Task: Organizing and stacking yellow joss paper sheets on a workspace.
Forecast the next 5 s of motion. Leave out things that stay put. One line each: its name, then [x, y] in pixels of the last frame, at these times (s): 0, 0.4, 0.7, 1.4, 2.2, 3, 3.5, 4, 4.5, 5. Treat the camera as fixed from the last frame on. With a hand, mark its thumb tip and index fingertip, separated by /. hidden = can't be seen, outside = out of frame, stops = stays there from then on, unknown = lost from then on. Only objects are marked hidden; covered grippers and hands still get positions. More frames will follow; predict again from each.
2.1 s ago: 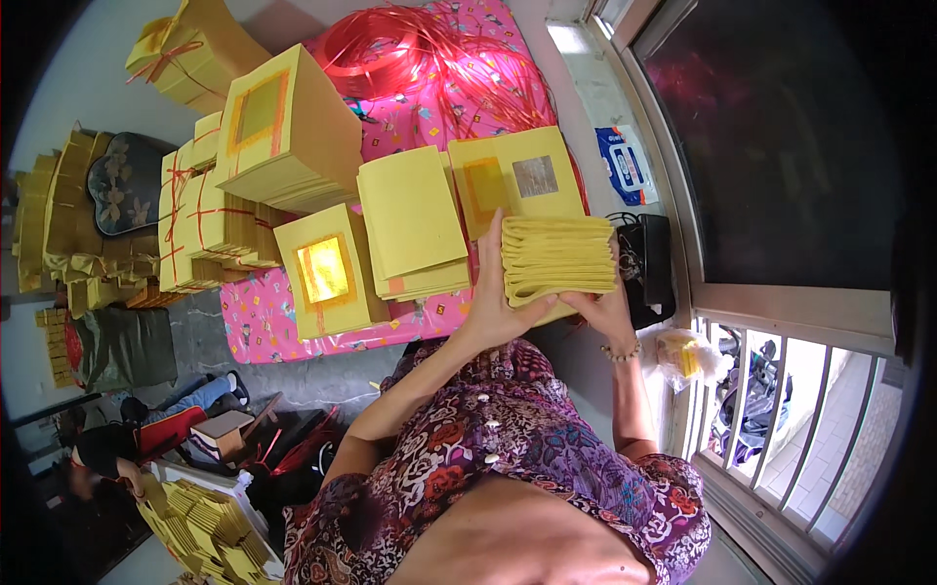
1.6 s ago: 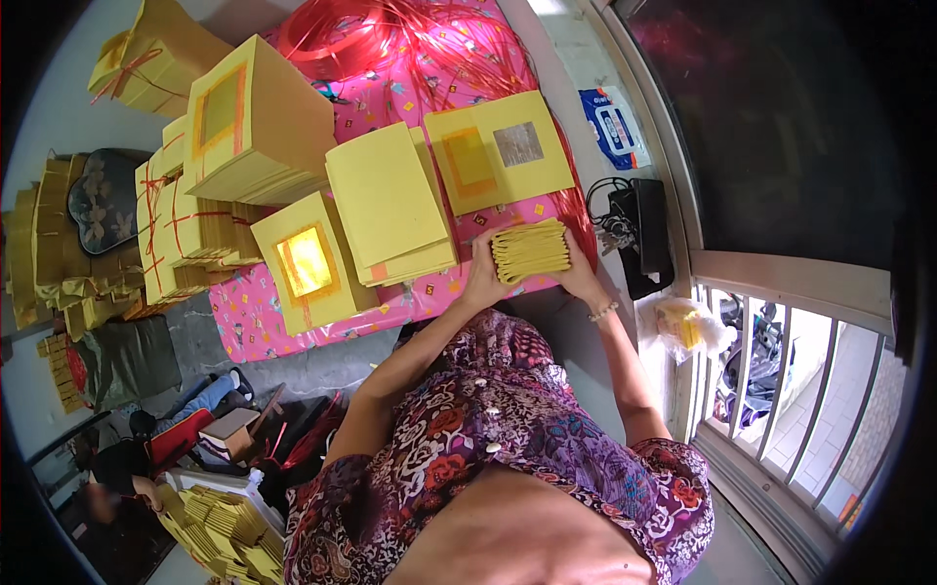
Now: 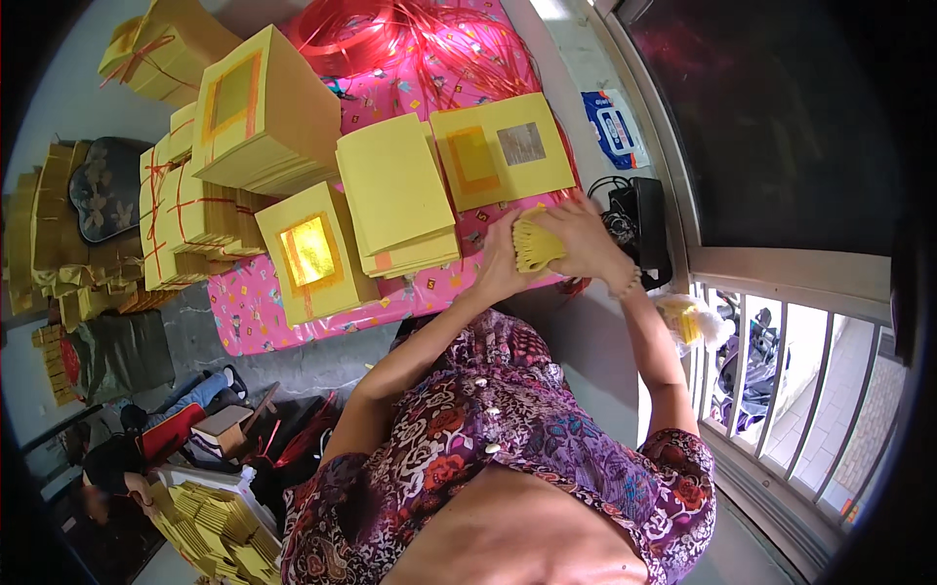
stack of folded yellow joss paper: [537, 241] [567, 183] [557, 117] [478, 144] [410, 165] [399, 185] stops
left hand: [547, 264]/[517, 207] [536, 201]/[482, 113] [495, 205]/[428, 140] [484, 180]/[430, 146] [387, 181]/[381, 168] [366, 194]/[356, 183] [379, 197]/[370, 181] [369, 198]/[357, 186] [357, 195]/[347, 169] [335, 197]/[359, 179]
right hand: [548, 269]/[536, 221] [606, 208]/[603, 155] [614, 147]/[592, 125] [564, 181]/[519, 161] [435, 155]/[433, 139] [417, 178]/[427, 154] [423, 177]/[424, 158] [410, 181]/[425, 156] [449, 160]/[424, 153] [440, 168]/[420, 163]

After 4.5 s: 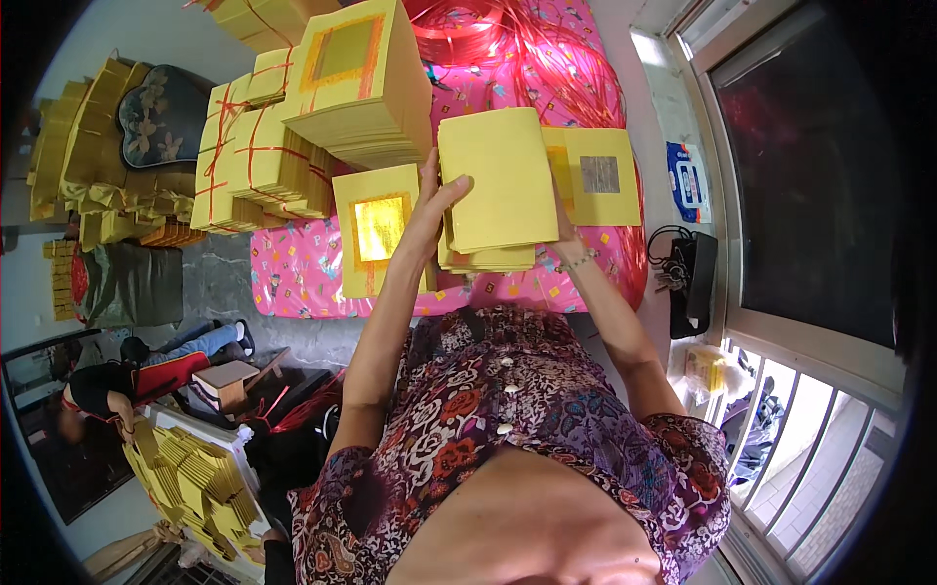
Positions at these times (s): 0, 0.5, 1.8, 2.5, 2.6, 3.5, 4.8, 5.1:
yellow joss sheet with gold foil: [341, 53] [341, 53] [262, 101] [265, 18] [307, 13] [345, 58] stops
teal-handled scissors: [432, 73] [432, 73] [432, 73] [432, 73] [432, 73] [432, 73] [438, 76] [431, 36]
left hand: [462, 178]/[441, 152] [429, 175]/[447, 165] [282, 135]/[250, 89] [250, 93]/[253, 39] [280, 83]/[296, 32] [478, 172]/[494, 106] [523, 280]/[537, 226] [521, 282]/[535, 228]

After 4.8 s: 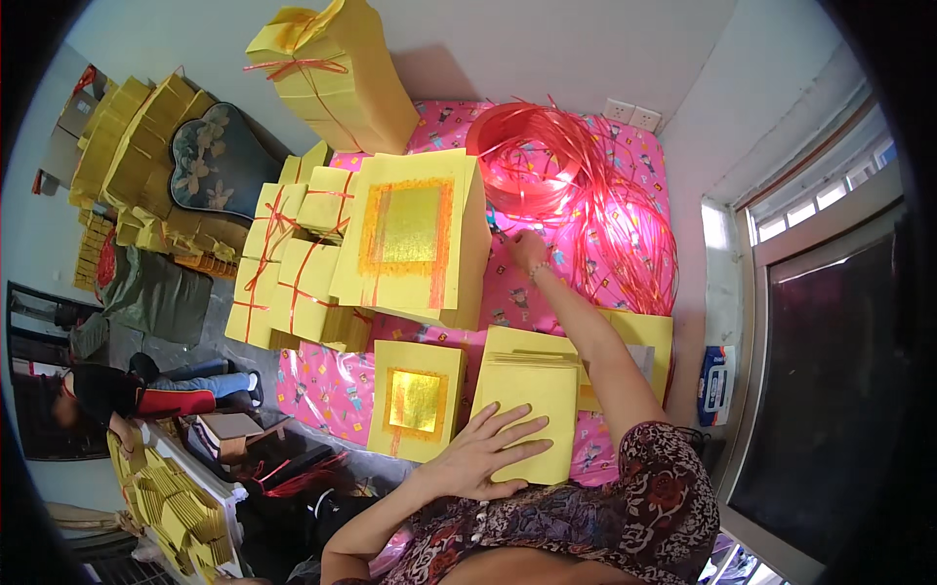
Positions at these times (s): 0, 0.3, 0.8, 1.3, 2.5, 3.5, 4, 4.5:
stack of folded yellow joss paper: [527, 417] [527, 417] [527, 417] [527, 417] [527, 398] [530, 407] [532, 400] [522, 371]
teal-handled scissors: [498, 228] [499, 197] [424, 192] [417, 229] stops
left hand: [526, 485]/[551, 445] [524, 485]/[549, 446] [520, 473]/[546, 434] [521, 472]/[549, 432] [508, 393]/[491, 331] [518, 395]/[490, 320] [509, 388]/[482, 317] [466, 369]/[477, 342]
right hand: [505, 240]/[513, 243] [519, 203]/[525, 204] [484, 200]/[492, 212] [573, 354]/[582, 325] [583, 381]/[561, 342] [594, 379]/[580, 332] [601, 384]/[581, 340] unknown

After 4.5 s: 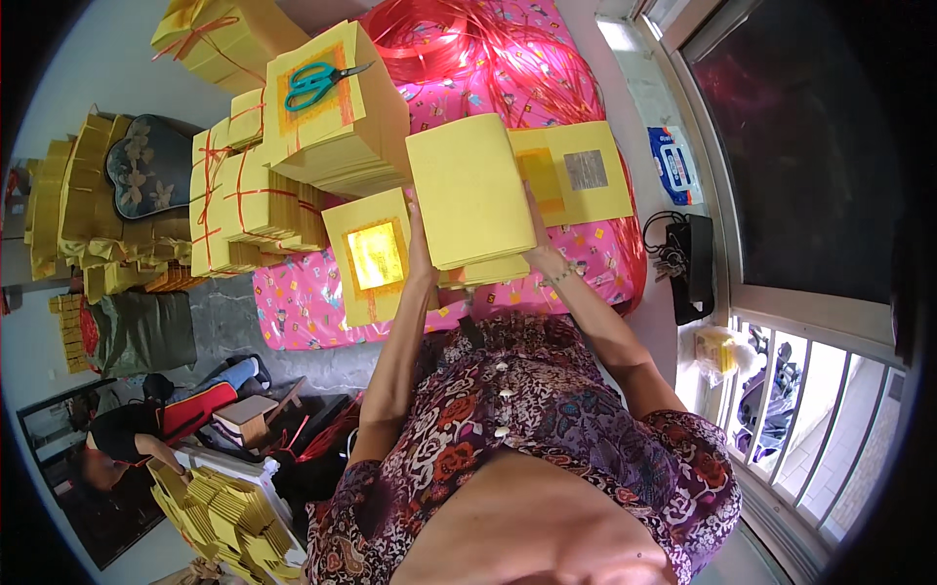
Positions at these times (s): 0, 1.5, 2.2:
stack of folded yellow joss paper: [470, 192] [454, 187] [442, 184]
left hand: [415, 207]/[421, 189] [399, 209]/[417, 202] [386, 273]/[386, 255]

